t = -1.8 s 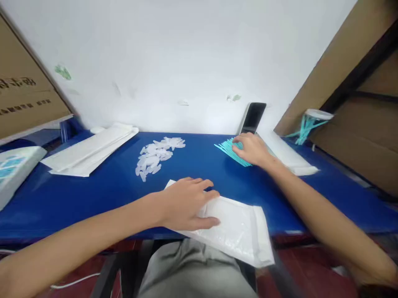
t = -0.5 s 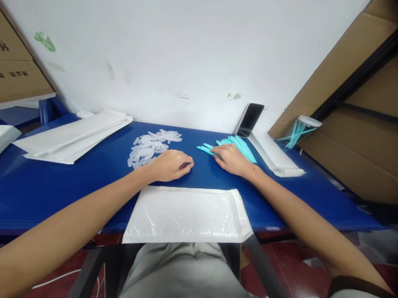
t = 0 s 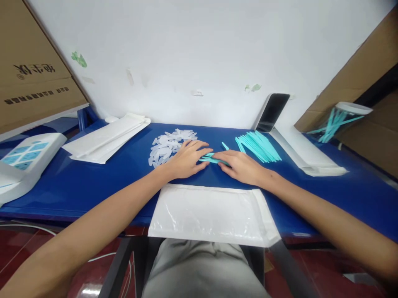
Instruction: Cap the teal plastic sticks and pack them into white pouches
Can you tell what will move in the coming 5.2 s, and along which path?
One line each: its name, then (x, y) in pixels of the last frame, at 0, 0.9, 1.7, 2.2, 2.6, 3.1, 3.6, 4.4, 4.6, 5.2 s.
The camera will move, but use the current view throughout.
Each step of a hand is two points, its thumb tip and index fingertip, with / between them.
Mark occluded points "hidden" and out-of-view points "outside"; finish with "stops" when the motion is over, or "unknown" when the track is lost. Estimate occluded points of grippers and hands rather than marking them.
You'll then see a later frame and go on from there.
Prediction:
left hand: (207, 162)/(212, 153) (207, 165)/(215, 160) (207, 165)/(213, 157) (206, 164)/(213, 156) (205, 165)/(213, 153) (198, 151)/(208, 151) (197, 154)/(198, 158) (201, 157)/(196, 161) (203, 161)/(201, 158) (204, 166)/(203, 162)
right hand: (219, 165)/(208, 159) (230, 156)/(220, 156) (237, 151)/(236, 157) (230, 153)/(219, 154) (222, 161)/(214, 153) (220, 164)/(211, 157) (221, 166)/(213, 165) (221, 164)/(212, 162) stops

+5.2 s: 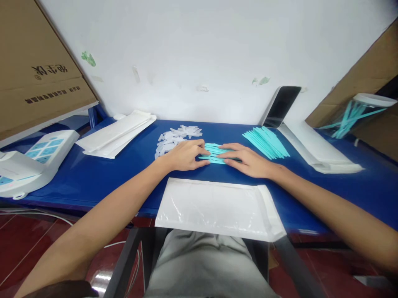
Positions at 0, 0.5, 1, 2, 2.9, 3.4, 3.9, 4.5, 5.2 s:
left hand: (209, 162)/(208, 157) (209, 163)/(206, 160) (206, 155)/(206, 151) (206, 155)/(208, 151) (204, 152)/(209, 152) (201, 152)/(209, 150) (203, 152)/(209, 150) (206, 152)/(210, 146) (207, 152)/(210, 147)
right hand: (225, 162)/(215, 158) (226, 160)/(216, 156) (226, 159)/(217, 156) (226, 159)/(217, 155) (226, 158)/(218, 154) (226, 158)/(218, 153) (226, 157)/(218, 149) (225, 156)/(218, 148) (228, 151)/(222, 145)

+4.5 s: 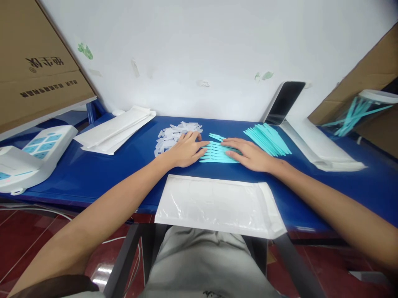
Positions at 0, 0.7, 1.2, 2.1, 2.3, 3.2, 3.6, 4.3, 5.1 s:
teal plastic stick: hidden (236, 134) (234, 136) (234, 136) (234, 135) (230, 138) (227, 142) hidden hidden
left hand: (206, 149)/(210, 143) (207, 149)/(210, 144) (209, 150)/(211, 143) (209, 149)/(210, 141) (209, 150)/(211, 143) (213, 164)/(216, 145) (213, 164)/(215, 145) (209, 151)/(212, 145) (210, 164)/(215, 150)
right hand: (226, 153)/(218, 145) (228, 148)/(222, 142) (223, 151)/(218, 147) (231, 141)/(227, 141) (230, 141)/(226, 141) (233, 144)/(225, 139) (228, 148)/(221, 142) (228, 152)/(227, 156) (225, 160)/(218, 157)

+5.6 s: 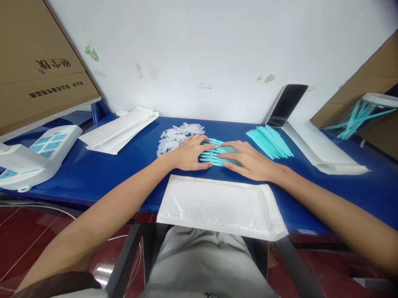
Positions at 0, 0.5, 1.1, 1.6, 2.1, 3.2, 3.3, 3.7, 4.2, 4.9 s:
left hand: (212, 166)/(217, 149) (212, 155)/(213, 143) (206, 146)/(209, 143) (204, 143)/(207, 141) (205, 144)/(208, 141) (211, 146)/(212, 138) (211, 147)/(212, 139) (211, 147)/(212, 139) (211, 147)/(212, 138) (199, 139)/(202, 134)
right hand: (223, 164)/(216, 158) (225, 162)/(218, 150) (224, 161)/(219, 148) (226, 161)/(220, 147) (225, 160)/(220, 147) (235, 145)/(238, 139) (236, 145)/(239, 140) (230, 151)/(223, 140) (225, 154)/(219, 142) (228, 155)/(219, 143)

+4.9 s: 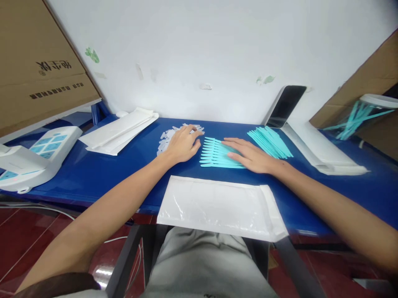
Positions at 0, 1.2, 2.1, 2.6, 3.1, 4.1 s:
teal plastic stick: hidden (223, 167) (223, 167) (224, 163) (225, 163) (225, 157)
left hand: (199, 140)/(202, 135) (178, 153)/(179, 147) (188, 156)/(183, 148) (183, 163)/(179, 156) (193, 158)/(190, 159) (200, 158)/(196, 156)
right hand: (228, 155)/(219, 144) (226, 167)/(221, 169) (225, 167)/(224, 169) (227, 163)/(230, 166) (227, 160)/(230, 163) (227, 159)/(226, 162)

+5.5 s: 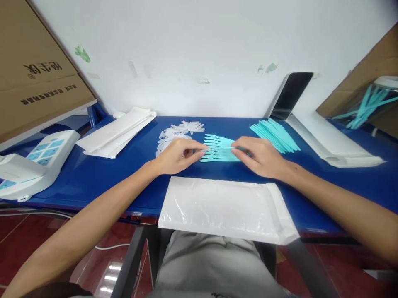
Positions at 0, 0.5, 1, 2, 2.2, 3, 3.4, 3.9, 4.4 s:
teal plastic stick: (228, 149) (228, 148) (227, 148) (226, 164) (228, 168) stops
teal plastic stick: hidden hidden hidden hidden (225, 160) (230, 165) (230, 157) (229, 150) (229, 145)
small translucent cap: (206, 149) (208, 148) (207, 147) (206, 167) (208, 170) stops
small translucent cap: hidden hidden hidden hidden hidden (194, 154) (193, 150) (198, 144) (201, 145)
left hand: (204, 154)/(210, 153) (205, 153)/(212, 152) (205, 152)/(209, 152) (193, 140)/(184, 152) (173, 128)/(172, 139) (193, 154)/(194, 156) (193, 150)/(196, 151) (202, 145)/(196, 144) (204, 149)/(202, 145)
right hand: (234, 151)/(232, 154) (235, 151)/(225, 149) (234, 152)/(225, 150) (225, 165)/(220, 165) (226, 170)/(223, 172) (229, 166)/(236, 169) (234, 160)/(242, 163) (234, 150)/(234, 155) (234, 147)/(231, 147)

